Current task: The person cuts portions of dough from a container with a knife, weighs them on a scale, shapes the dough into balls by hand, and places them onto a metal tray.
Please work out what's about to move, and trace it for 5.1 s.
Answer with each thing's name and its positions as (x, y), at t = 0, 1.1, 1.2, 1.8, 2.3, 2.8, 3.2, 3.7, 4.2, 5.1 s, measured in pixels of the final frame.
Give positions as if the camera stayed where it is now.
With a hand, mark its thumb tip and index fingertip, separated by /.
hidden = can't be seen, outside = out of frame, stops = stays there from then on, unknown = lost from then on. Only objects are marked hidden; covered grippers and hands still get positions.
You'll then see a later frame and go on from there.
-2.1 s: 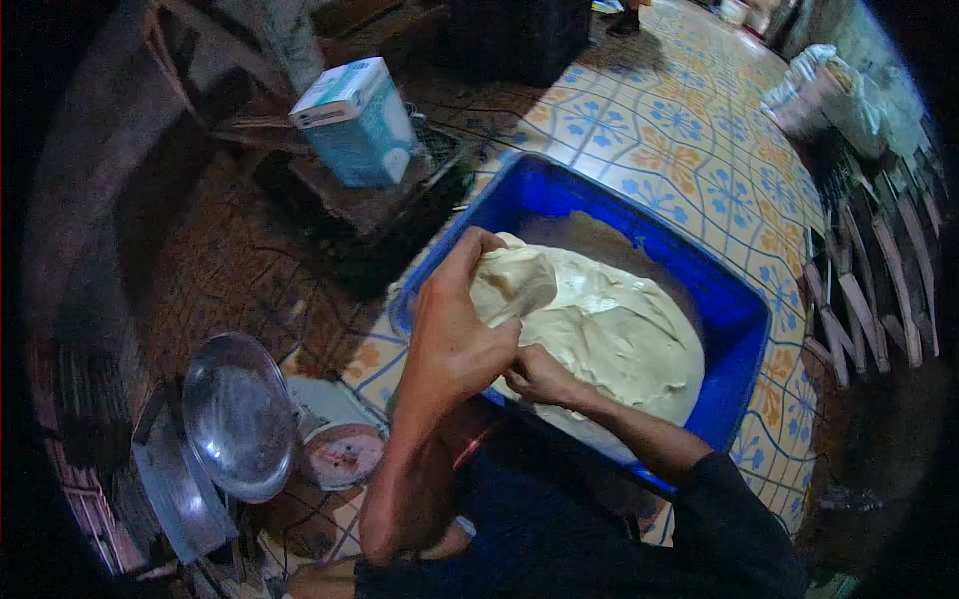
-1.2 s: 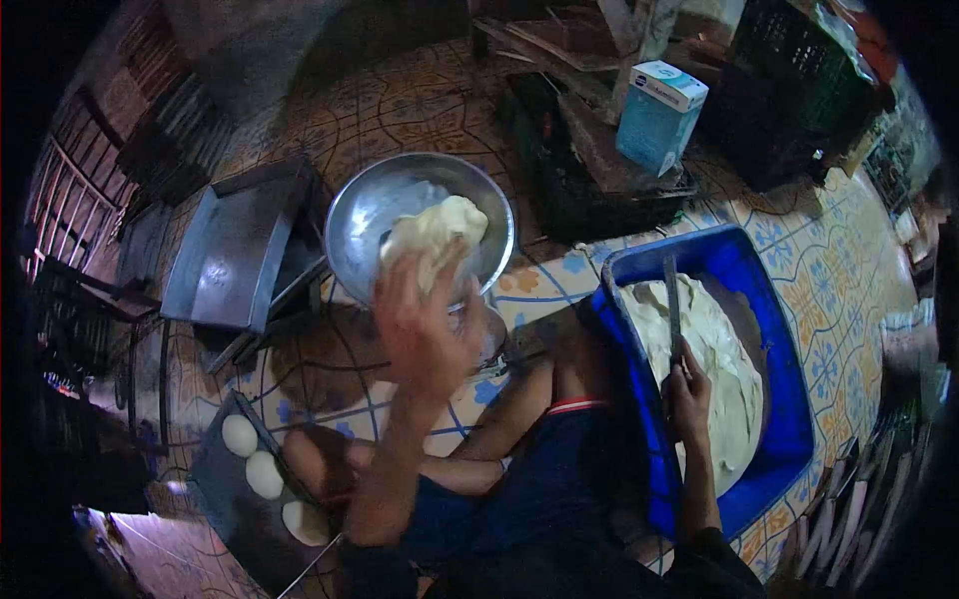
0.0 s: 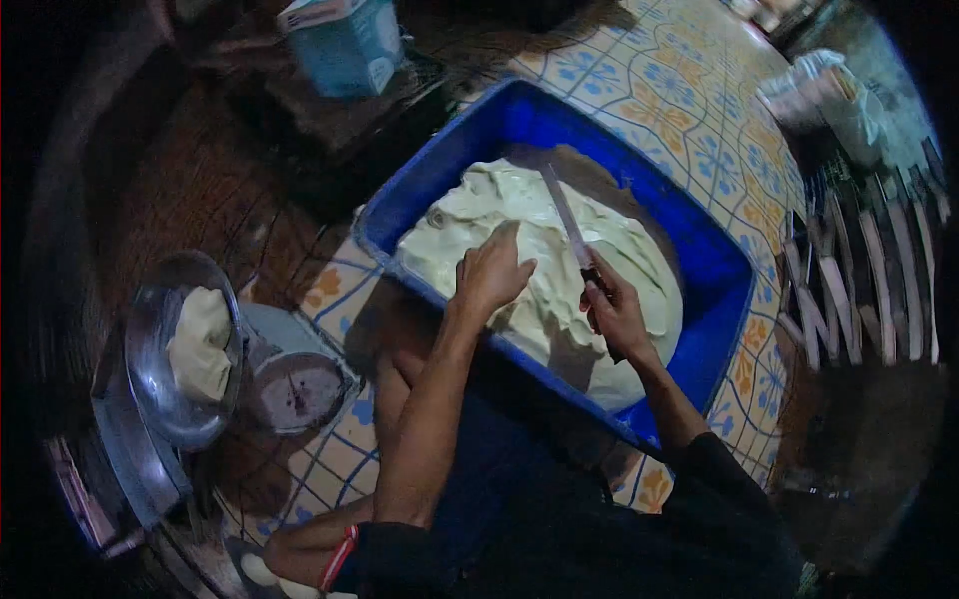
long knife with dark handle: (575, 240) (478, 278) (482, 274) (502, 273) (631, 247) (629, 280) (567, 349) (506, 283) (513, 288) (522, 285)
left hand: (523, 258)/(512, 223) (164, 327)/(162, 318) (153, 347)/(139, 343) (488, 439)/(485, 436) (599, 315)/(593, 308) (604, 348)/(601, 338) (593, 301)/(586, 268) (157, 358)/(171, 356) (292, 503)/(293, 494) (175, 442)/(164, 442)
right hand: (590, 284)/(588, 246) (516, 325)/(501, 293) (517, 323)/(504, 291) (522, 317)/(517, 284) (626, 288)/(630, 256) (650, 313)/(646, 288) (611, 373)/(591, 350) (534, 328)/(526, 294) (543, 327)/(530, 301) (310, 397)/(264, 381)

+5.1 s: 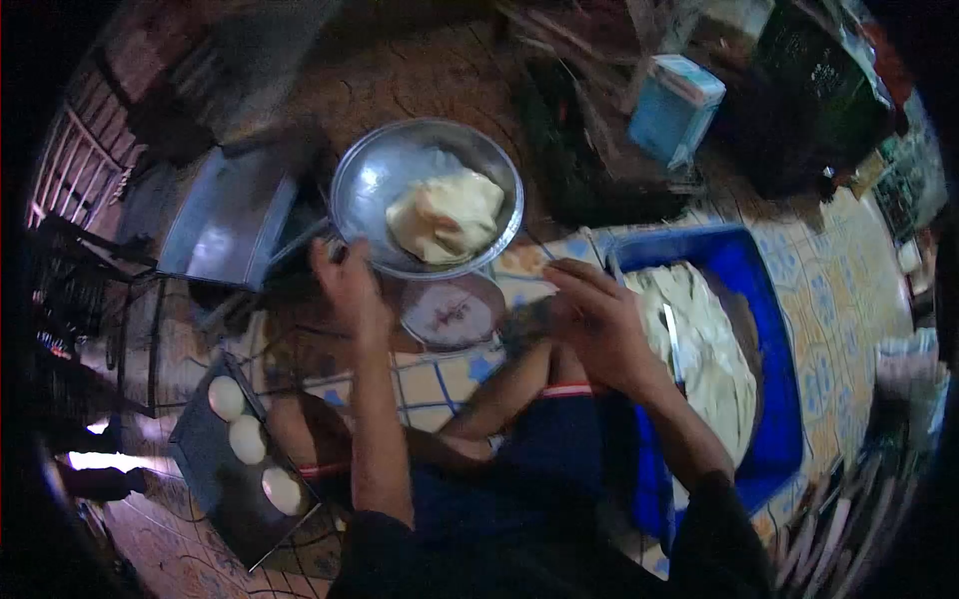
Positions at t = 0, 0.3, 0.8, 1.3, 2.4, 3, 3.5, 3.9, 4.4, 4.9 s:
pale dough portion: (447, 216) (448, 202) (449, 117) (469, 397) (472, 429) (484, 425) (442, 404) (404, 383) (260, 507) (260, 507)
left hand: (355, 236)/(330, 227) (367, 238)/(356, 221) (378, 244)/(350, 235) (448, 394)/(441, 371) (436, 398)/(437, 389) (424, 393)/(441, 379) (462, 427)/(411, 361) (309, 433)/(295, 422) (223, 505)/(198, 488) (397, 451)/(421, 397)
right hand: (563, 305)/(548, 268) (417, 241)/(407, 221) (512, 35)/(483, 42) (461, 362)/(466, 347) (469, 362)/(478, 361) (443, 395)/(451, 380) (409, 413)/(375, 351) (338, 374)/(308, 375) (222, 496)/(214, 465) (415, 347)/(438, 293)

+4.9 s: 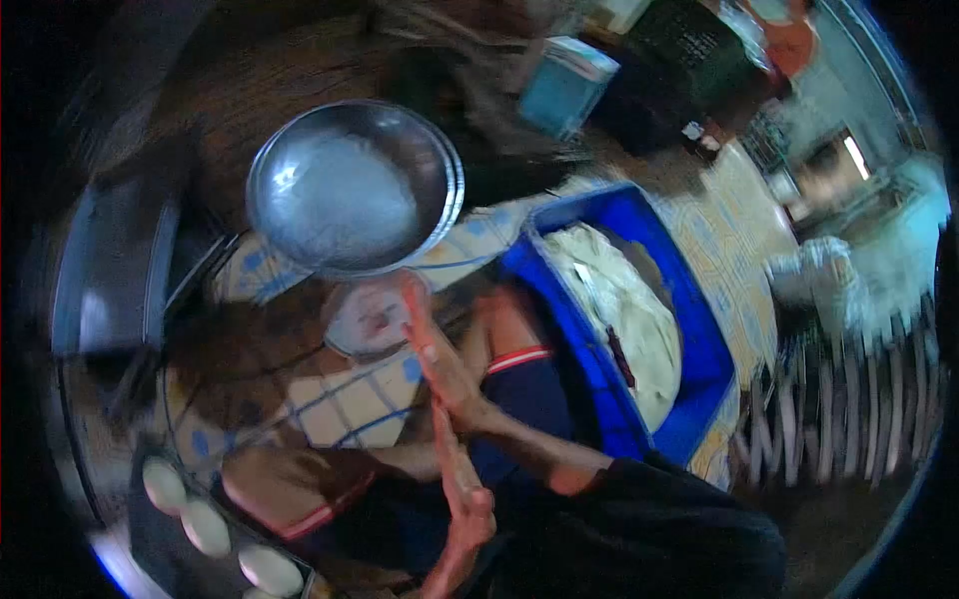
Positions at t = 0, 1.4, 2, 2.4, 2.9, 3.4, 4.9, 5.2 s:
long knife with dark handle: (608, 329) (623, 311) (589, 301) (580, 289) (592, 306) (653, 303) (587, 306) (588, 300)
pale dough portion: hidden (600, 285) (615, 176) (370, 183) (368, 209) stops
left hand: (463, 477)/(440, 413) (623, 280)/(622, 263) (676, 178)/(683, 145) (405, 206)/(385, 153) (536, 338)/(527, 312) (615, 324)/(614, 316) (469, 334)/(464, 333) (572, 358)/(567, 359)
right hand: (430, 360)/(420, 297) (621, 331)/(614, 300) (612, 333)/(601, 309) (597, 328)/(590, 306) (612, 342)/(606, 319) (649, 335)/(652, 315) (602, 341)/(595, 317) (603, 340)/(596, 312)

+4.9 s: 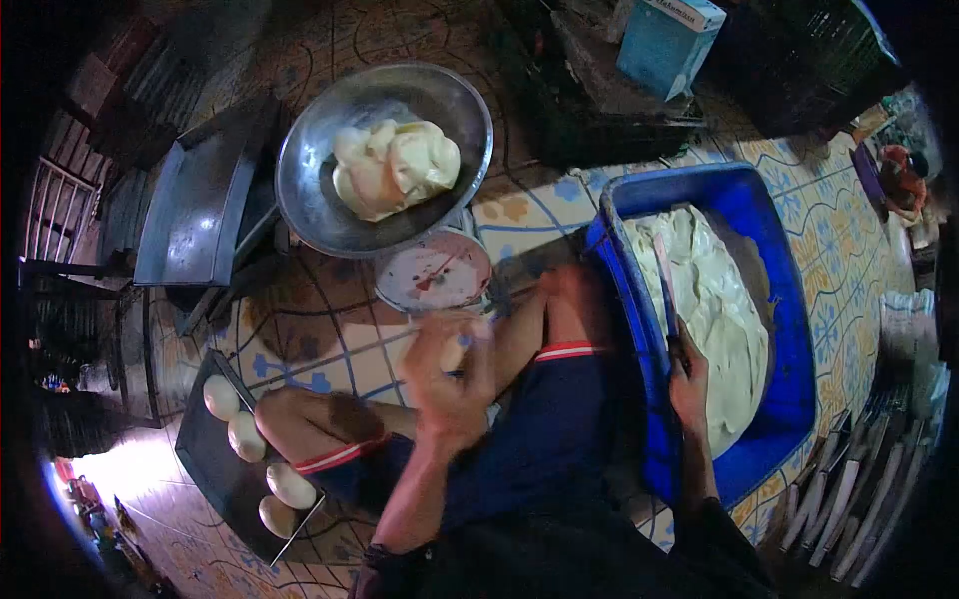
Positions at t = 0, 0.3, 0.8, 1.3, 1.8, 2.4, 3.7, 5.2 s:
long knife with dark handle: (670, 302) (669, 296) (743, 324) (664, 414) (672, 307) (678, 317) hidden (625, 364)
pale dough portion: (396, 168) (396, 168) (396, 168) (396, 168) (396, 168) (396, 168) (365, 139) (399, 406)
left hand: (474, 323)/(468, 321) (615, 371)/(609, 372) (681, 369)/(683, 365) (730, 325)/(722, 318) (434, 147)/(402, 125) (385, 364)/(397, 363) (312, 208)/(308, 197) (343, 403)/(379, 382)
right hand: (677, 349)/(677, 317) (676, 350)/(678, 313) (737, 354)/(747, 330) (692, 434)/(686, 407) (691, 372)/(688, 336) (679, 367)/(684, 334) (373, 84)/(365, 83) (435, 366)/(434, 350)

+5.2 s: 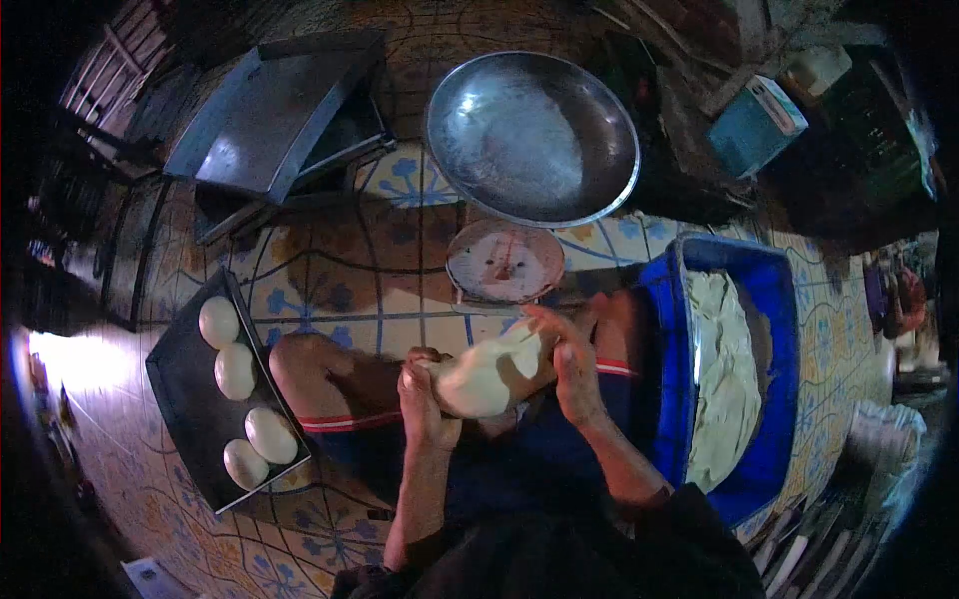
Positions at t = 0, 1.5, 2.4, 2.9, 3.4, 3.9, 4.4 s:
pale dough portion: (491, 374) (464, 412) (167, 420) (210, 417) stops
left hand: (410, 362)/(443, 350) (439, 398)/(412, 329) (195, 512)/(163, 492) (405, 436)/(416, 365) (668, 380)/(648, 400) (718, 395)/(709, 405) (622, 330)/(616, 346)
right hand: (535, 344)/(525, 330) (454, 382)/(451, 371) (159, 419)/(150, 375) (405, 346)/(412, 292) (700, 403)/(708, 396) (703, 285)/(680, 276) (723, 263)/(680, 251)

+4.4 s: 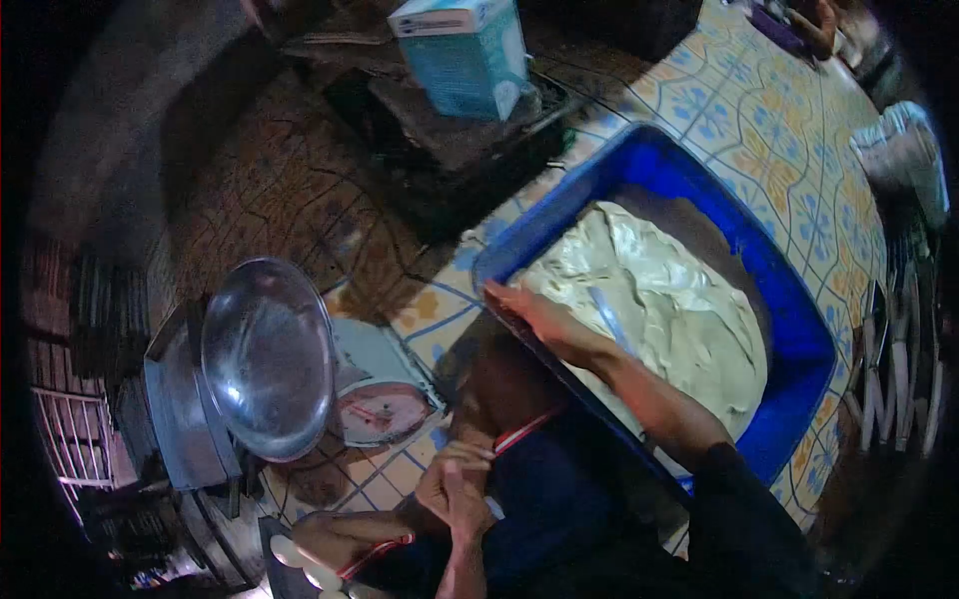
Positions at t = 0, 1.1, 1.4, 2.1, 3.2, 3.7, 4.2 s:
long knife with dark handle: (616, 331) (616, 331) (617, 335) (620, 345) (734, 335) (650, 366) (594, 477)
pale dough portion: hidden hidden hidden hidden (718, 315) (702, 338) (564, 397)
left hand: (443, 459)/(463, 461) (262, 430)/(253, 419) (256, 469)/(237, 464) (401, 419)/(415, 380) (715, 336)/(729, 298) (709, 366)/(716, 325) (558, 479)/(542, 391)
right hand: (520, 277)/(486, 286) (270, 451)/(298, 433) (237, 507)/(245, 477) (626, 415)/(632, 378) (762, 358)/(780, 316) (683, 397)/(686, 362) (652, 476)/(623, 463)

